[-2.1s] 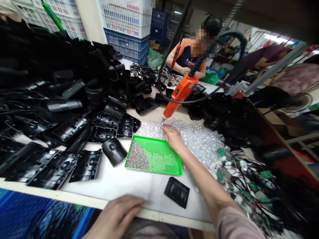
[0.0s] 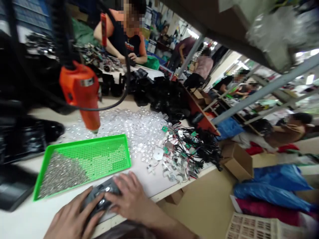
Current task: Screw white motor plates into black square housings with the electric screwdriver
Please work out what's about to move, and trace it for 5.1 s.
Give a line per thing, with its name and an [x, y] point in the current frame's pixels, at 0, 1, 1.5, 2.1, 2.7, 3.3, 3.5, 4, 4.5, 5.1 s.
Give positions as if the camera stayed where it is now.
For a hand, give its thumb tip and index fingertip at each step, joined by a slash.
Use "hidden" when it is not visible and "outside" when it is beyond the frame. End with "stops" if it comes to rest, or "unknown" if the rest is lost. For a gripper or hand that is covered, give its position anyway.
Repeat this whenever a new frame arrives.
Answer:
black square housing: [101, 197] [135, 190] stops
clear plastic four-lens piece: [104, 197] [110, 192] stops
white motor plate with wired circuit board and cable: hidden hidden hidden hidden hidden hidden [205, 143] [174, 152] [172, 154] [170, 153]
right hand: [110, 212]/[108, 195] [193, 157]/[187, 153] [199, 150]/[193, 146] [199, 146]/[201, 132] [204, 145]/[203, 133] [207, 138]/[209, 127] [218, 134]/[221, 124] [191, 156]/[192, 140] [212, 153]/[204, 148] [217, 138]/[211, 137]

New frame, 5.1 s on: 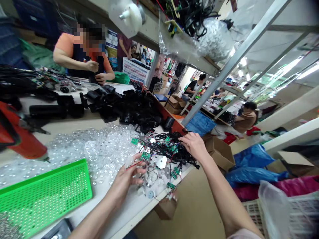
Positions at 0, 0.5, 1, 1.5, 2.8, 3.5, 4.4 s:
white motor plate with wired circuit board and cable: [132, 171] [130, 156] [134, 166] [128, 167] [104, 208] outside outside
left hand: [139, 163]/[140, 154] [137, 150]/[135, 139] [141, 156]/[142, 146] [134, 158]/[135, 148] unknown
right hand: [182, 142]/[178, 141] [185, 162]/[184, 164] [177, 146]/[180, 150] [193, 137]/[190, 139] [178, 132]/[174, 130] outside outside

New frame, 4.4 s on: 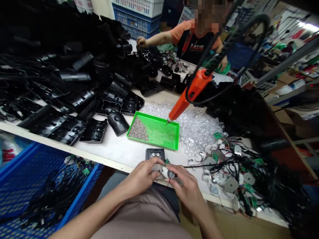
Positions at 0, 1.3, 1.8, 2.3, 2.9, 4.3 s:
white motor plate with wired circuit board and cable: [162, 172] [159, 169] [159, 159] [154, 157] stops
orange electric screwdriver: [191, 93] [191, 93] [191, 93] [191, 93] [191, 93] [214, 120]
left hand: [158, 173]/[167, 163] [158, 165]/[154, 148] [154, 172]/[156, 168] [162, 196]/[163, 167] [154, 156]/[158, 145] [155, 158]/[158, 147]
right hand: [172, 177]/[165, 169] [162, 175]/[158, 167] [161, 166]/[159, 156] [161, 161]/[152, 152] [168, 162]/[163, 156] [188, 144]/[206, 127]

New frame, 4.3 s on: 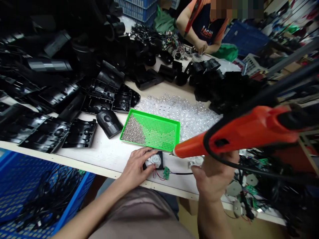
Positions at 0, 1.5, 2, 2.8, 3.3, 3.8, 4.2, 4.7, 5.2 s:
black square housing: [154, 161] [160, 161] [156, 161] [150, 162] [150, 162] [150, 161] [147, 162] [152, 160] [152, 161]
white motor plate with wired circuit board and cable: [154, 161] [160, 162] [156, 162] [150, 161] [150, 161] [149, 160] [147, 162] [152, 160] [152, 161]
orange electric screwdriver: [237, 135] [215, 116] [193, 91] [193, 91] [193, 91] [193, 91] [193, 91] [195, 91] [223, 119]
left hand: [153, 164]/[157, 152] [161, 164]/[161, 154] unknown
right hand: [195, 162]/[219, 138] [179, 130]/[198, 109] unknown

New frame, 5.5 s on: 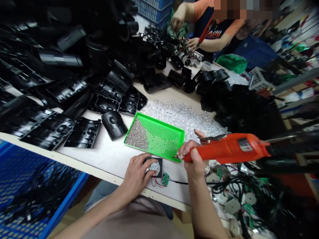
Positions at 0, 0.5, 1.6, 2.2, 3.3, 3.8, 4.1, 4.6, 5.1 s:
orange electric screwdriver: [227, 149] [197, 146] [228, 183] [251, 198] [207, 180] [197, 143] [193, 145] [205, 169] [195, 170]
left hand: [153, 167]/[156, 161] [153, 166]/[156, 160] [154, 174]/[156, 173] [149, 173]/[152, 161] [153, 168]/[155, 160] stops
right hand: [193, 148]/[192, 135] [181, 152]/[171, 152] [212, 195]/[181, 147] [223, 203]/[194, 153] [180, 178]/[171, 154] [182, 149]/[176, 135] [176, 148]/[173, 134] [186, 177]/[178, 142] [171, 175]/[165, 158]

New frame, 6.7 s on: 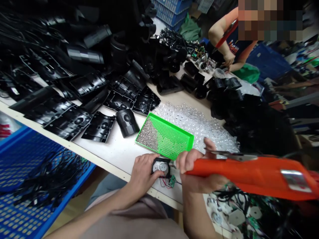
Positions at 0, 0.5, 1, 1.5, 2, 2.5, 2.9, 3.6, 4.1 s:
orange electric screwdriver: [252, 175] [203, 172] [207, 160] [209, 151] [245, 172] [204, 180] [202, 180] [238, 174] [264, 170]
left hand: [162, 169]/[159, 157] [160, 168]/[160, 158] [160, 169]/[160, 157] [161, 170]/[159, 158] [162, 170]/[160, 159] [159, 169]/[160, 159] [160, 169]/[160, 159] [157, 170]/[160, 159] [161, 178]/[159, 155]
right hand: [224, 177]/[206, 139] [176, 176]/[170, 156] unknown

